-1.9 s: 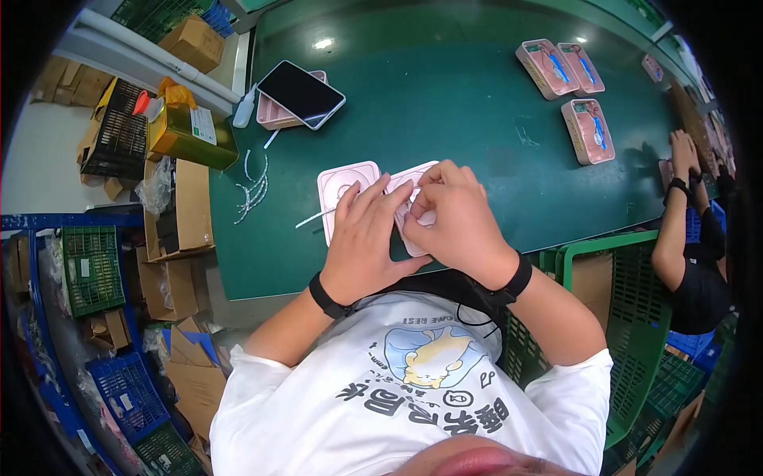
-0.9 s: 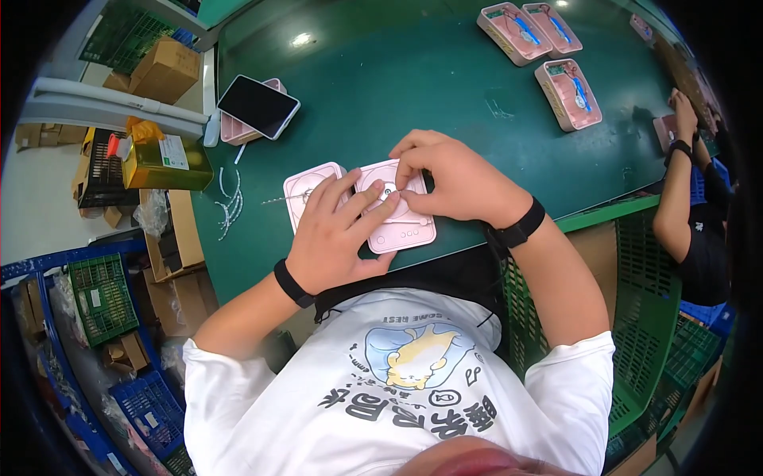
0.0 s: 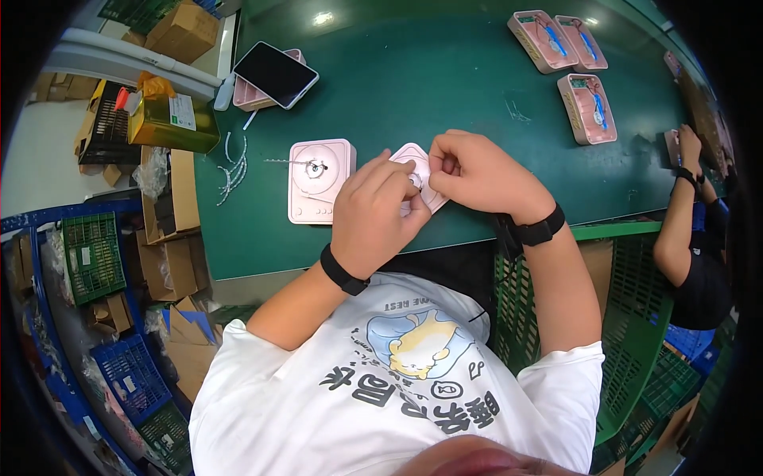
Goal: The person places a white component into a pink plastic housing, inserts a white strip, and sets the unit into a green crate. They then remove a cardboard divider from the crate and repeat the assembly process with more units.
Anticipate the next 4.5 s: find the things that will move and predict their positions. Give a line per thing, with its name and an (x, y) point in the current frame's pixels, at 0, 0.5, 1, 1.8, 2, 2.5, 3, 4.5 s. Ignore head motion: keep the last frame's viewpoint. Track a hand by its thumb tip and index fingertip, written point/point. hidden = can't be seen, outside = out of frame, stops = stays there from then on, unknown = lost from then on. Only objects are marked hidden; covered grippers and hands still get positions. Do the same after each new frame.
pink plastic housing: (416, 184) (412, 188) (407, 161) (550, 120) (567, 102) (592, 123) stops
pink plastic housing: (320, 180) (320, 180) (320, 180) (320, 180) (336, 181) (387, 179) (382, 175) (414, 186)
left hand: (413, 193)/(409, 189) (416, 178)/(409, 149) (395, 174)/(408, 145) (316, 258)/(282, 151) (320, 248)/(301, 138) (339, 194)/(319, 93) (318, 156)/(323, 100) (447, 153)/(456, 134)
right hand: (440, 177)/(443, 172) (446, 176)/(449, 168) (439, 150)/(440, 96) (569, 121)/(604, 114) (582, 103)/(608, 91) (368, 173)/(368, 153) (372, 161)/(371, 148) (467, 157)/(475, 146)

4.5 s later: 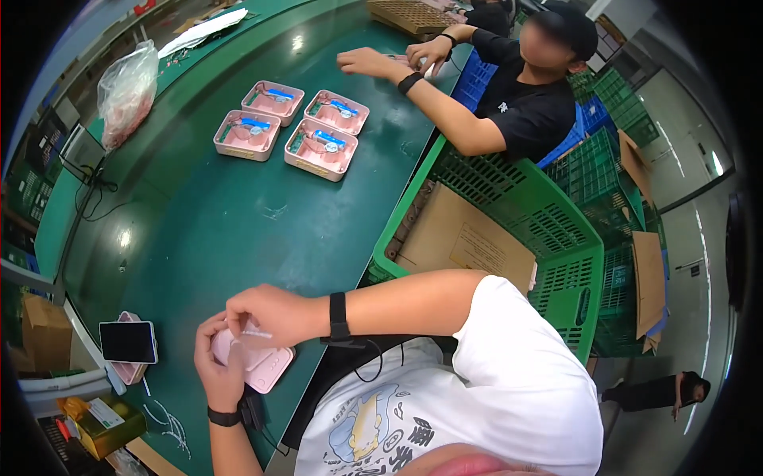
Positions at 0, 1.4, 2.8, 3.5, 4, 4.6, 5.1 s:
pink plastic housing: (255, 359) (268, 343) (265, 345) (293, 350) (275, 355) (264, 363) (242, 378)
left hand: (236, 343)/(227, 326) (243, 327)/(233, 317) (249, 336)/(244, 330) (255, 339)/(251, 334) (248, 339)/(245, 335) (247, 343)/(242, 339) (228, 355)/(223, 345)
right hand: (243, 342)/(238, 330) (257, 334)/(254, 332) (254, 324)/(247, 316) (263, 328)/(259, 321) (256, 335)/(249, 326) (242, 343)/(239, 332) (235, 356)/(231, 349)

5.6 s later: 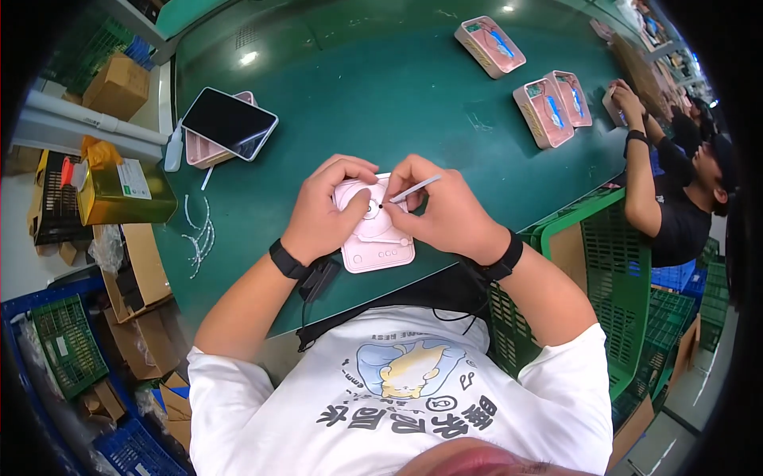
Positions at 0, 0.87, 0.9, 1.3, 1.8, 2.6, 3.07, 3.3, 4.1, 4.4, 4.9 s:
pink plastic housing: (377, 226) (369, 226) (368, 226) (362, 230) (360, 237) (366, 237) (364, 230) (362, 231) (362, 232) (360, 239) (378, 238)
left hand: (362, 194)/(369, 180) (357, 194)/(363, 183) (357, 194)/(363, 183) (355, 194)/(358, 184) (357, 212)/(358, 205) (366, 219)/(361, 210) (353, 199)/(354, 191) (349, 196)/(351, 187) (350, 192)/(348, 180) (365, 213)/(364, 201) (367, 211)/(357, 202)
right hand: (386, 211)/(390, 196) (385, 214)/(384, 201) (385, 213)/(384, 200) (382, 219)/(377, 207) (381, 216)/(381, 203) (380, 212)/(384, 201) (382, 218)/(385, 205) (379, 222)/(381, 209) (372, 215)/(371, 195) (376, 221)/(373, 195) (387, 215)/(389, 200)

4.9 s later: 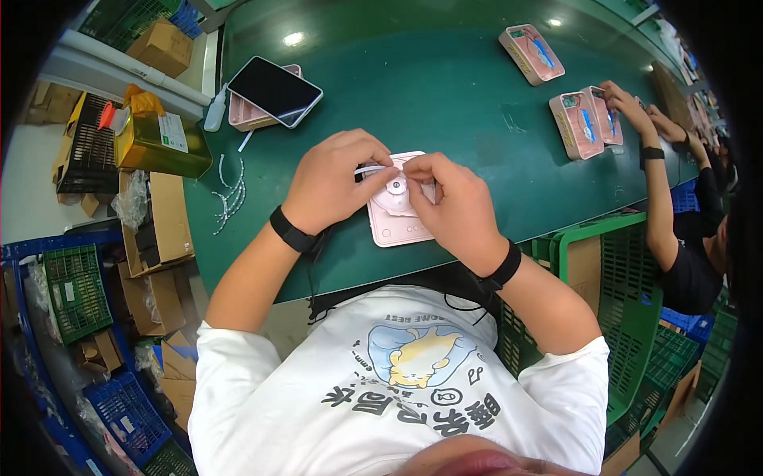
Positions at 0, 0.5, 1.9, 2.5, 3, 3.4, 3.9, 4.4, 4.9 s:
pink plastic housing: (399, 201) (397, 199) (397, 200) (403, 202) (403, 201) (398, 199) (396, 190) (396, 201) (380, 205)
left hand: (392, 174)/(384, 166) (360, 189)/(353, 181) (371, 252)/(377, 163) (366, 261)/(368, 188) (374, 256)/(388, 213) (371, 264)/(386, 220) (395, 229)/(388, 227) (396, 224)/(388, 218) (408, 252)/(406, 196)
right hand: (410, 181)/(413, 167) (407, 191)/(387, 172) (365, 220)/(372, 189) (405, 209)/(411, 199) (412, 206)/(417, 192) (419, 211)/(425, 199) (422, 217)/(426, 206) (423, 217)/(423, 204) (440, 222)/(437, 196)

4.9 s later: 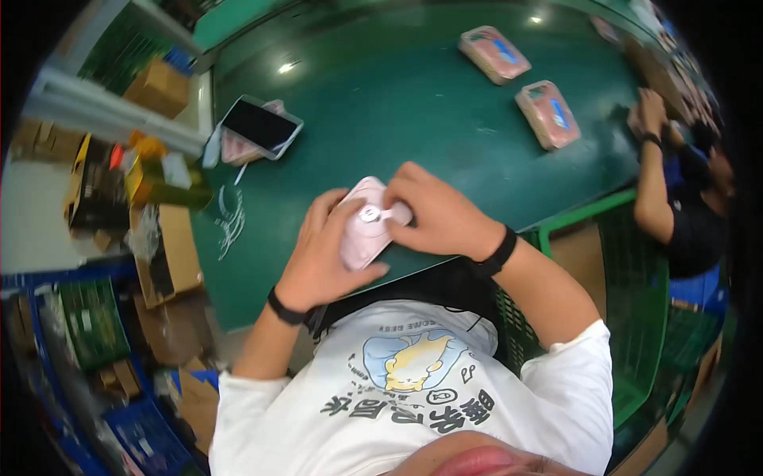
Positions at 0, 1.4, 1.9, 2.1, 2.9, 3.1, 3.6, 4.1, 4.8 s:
pink plastic housing: (368, 223) (500, 55) (526, 69) stops
brown cardboard divider: (578, 264) (578, 264) (578, 264) (577, 308) (641, 418) (659, 449) outside (643, 461) (643, 461)
pink plastic housing: hidden hidden hidden hidden (624, 307) (624, 307) (624, 307) (624, 307) (609, 255)
left hand: (372, 257)/(362, 209) (357, 208)/(365, 197) (454, 240)/(449, 191) (472, 265)/(484, 208) (521, 309)/(547, 278) (524, 316)/(550, 285) (527, 331)/(551, 296) (506, 308)/(544, 275) (489, 281)/(498, 236)
right hand: (396, 228)/(390, 205) (488, 54)/(524, 36) (692, 255)/(683, 271) (603, 341)/(599, 345) unknown

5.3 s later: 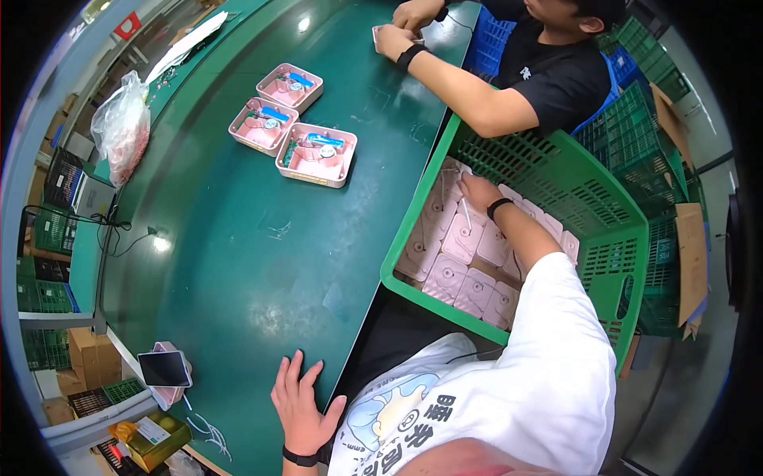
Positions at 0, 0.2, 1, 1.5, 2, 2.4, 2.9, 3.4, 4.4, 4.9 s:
pink plastic housing: (452, 177) (456, 188) (216, 427) (234, 452) (240, 437) (233, 431) (222, 475) outside (212, 443) (212, 443)
pink plastic housing: (476, 198) (488, 215) (276, 371) (260, 390) (260, 390) (260, 390) (260, 390) (254, 408) (257, 427) (257, 427)
pink plastic housing: (432, 217) (432, 217) hidden hidden (442, 235) (451, 211) (367, 205) (269, 310) (294, 312) (293, 313)
pink plastic housing: (463, 236) (463, 236) hidden hidden (456, 264) (474, 248) (444, 241) (298, 285) (308, 269) (309, 270)
left hand: (343, 398)/(316, 368) (346, 403)/(320, 373) outside (263, 472)/(238, 472) (265, 456)/(238, 454) (259, 449)/(234, 447) outside outside/(224, 468) (226, 362)/(221, 340) (230, 359)/(225, 337)
right hand: (458, 185)/(465, 185) (469, 185)/(472, 186) (236, 473)/(232, 464) (252, 369)/(263, 347) (433, 255)/(444, 246) (452, 238)/(461, 239) (333, 419)/(338, 411) (250, 420)/(248, 414) (246, 345)/(242, 338) (243, 339)/(239, 328)

